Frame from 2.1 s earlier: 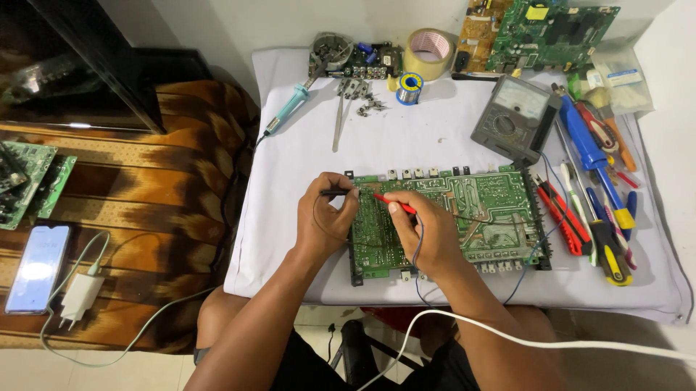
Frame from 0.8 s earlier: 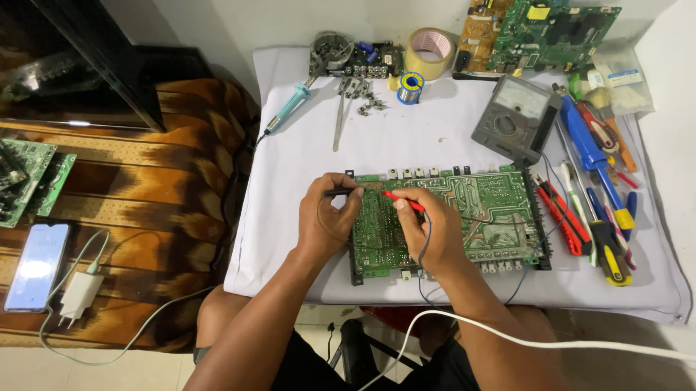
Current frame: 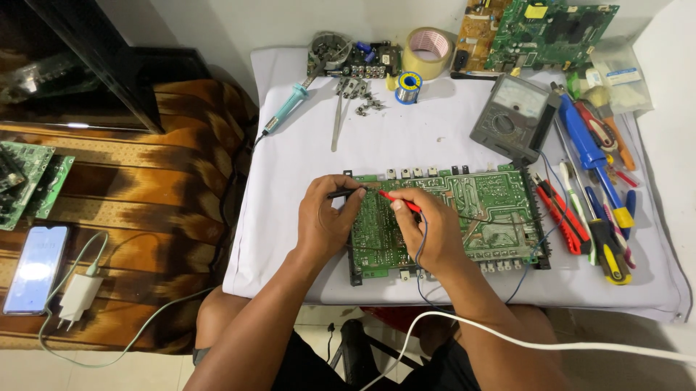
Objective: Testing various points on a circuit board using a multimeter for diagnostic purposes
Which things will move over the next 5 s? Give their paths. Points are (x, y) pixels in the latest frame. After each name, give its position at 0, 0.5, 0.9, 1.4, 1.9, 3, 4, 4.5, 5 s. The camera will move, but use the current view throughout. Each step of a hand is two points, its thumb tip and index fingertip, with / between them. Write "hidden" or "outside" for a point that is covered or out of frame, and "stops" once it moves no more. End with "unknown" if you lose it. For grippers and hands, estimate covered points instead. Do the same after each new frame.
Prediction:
large green circuit board: (445, 220) (445, 220) (445, 220) (446, 240) (437, 224) (411, 213) (409, 206) (416, 210) (415, 210)
red multimeter probe: (403, 202) (406, 206) (410, 205) (428, 219) (558, 188) (510, 190) (420, 252) (426, 231) (550, 158)
black multimeter probe: (341, 192) (341, 192) (339, 190) (336, 214) (329, 213) (310, 201) (304, 180) (317, 185) (320, 186)
left hand: (363, 193)/(354, 189) (362, 192)/(353, 188) (358, 191)/(352, 186) (352, 212)/(357, 204) (340, 211)/(345, 200) (329, 196)/(328, 184) (315, 176)/(313, 167) (328, 180)/(329, 173) (333, 181)/(332, 175)
right hand: (398, 201)/(389, 197) (399, 204)/(392, 200) (402, 205)/(403, 204) (417, 217)/(410, 206) (546, 175)/(547, 170) (495, 180)/(502, 167) (399, 266)/(394, 249) (408, 233)/(404, 217) (532, 152)/(545, 136)

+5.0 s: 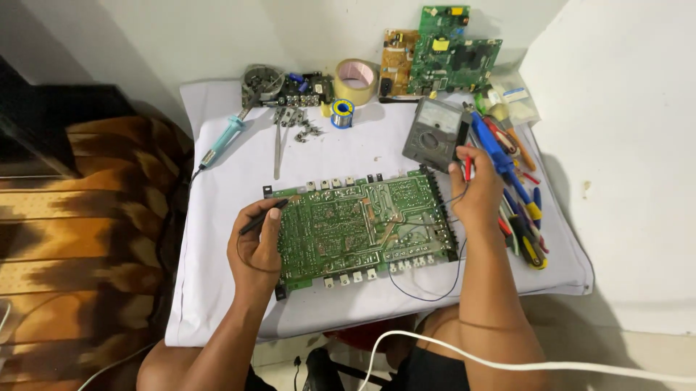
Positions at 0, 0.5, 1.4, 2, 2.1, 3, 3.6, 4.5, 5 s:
large green circuit board: (359, 229) (360, 231) (362, 230) (368, 237) (366, 241) (364, 237) (362, 237) (360, 227) (358, 228)
red multimeter probe: (468, 168) (455, 164) (453, 164) (463, 176) (467, 176) (369, 245) (357, 269) (371, 262) (357, 255)
black multimeter probe: (262, 217) (260, 218) (262, 217) (265, 224) (267, 226) (281, 224) (277, 227) (289, 244) (282, 239)
grey analog multimeter: (437, 135) (425, 132) (394, 138) stops
left hand: (275, 211)/(274, 205) (271, 211)/(272, 206) (275, 210)/(274, 203) (276, 218)/(274, 210) (281, 219)/(279, 212) (300, 218)/(301, 211) (297, 222)/(295, 213) (310, 246)/(306, 241) (305, 239)/(299, 233)
right hand: (453, 165)/(461, 150) (451, 167)/(446, 153) (437, 167)/(447, 148) (447, 174)/(453, 157) (450, 169)/(449, 156) (355, 247)/(346, 236) (342, 296)/(335, 266) (365, 261)/(352, 262) (346, 284)/(338, 244)

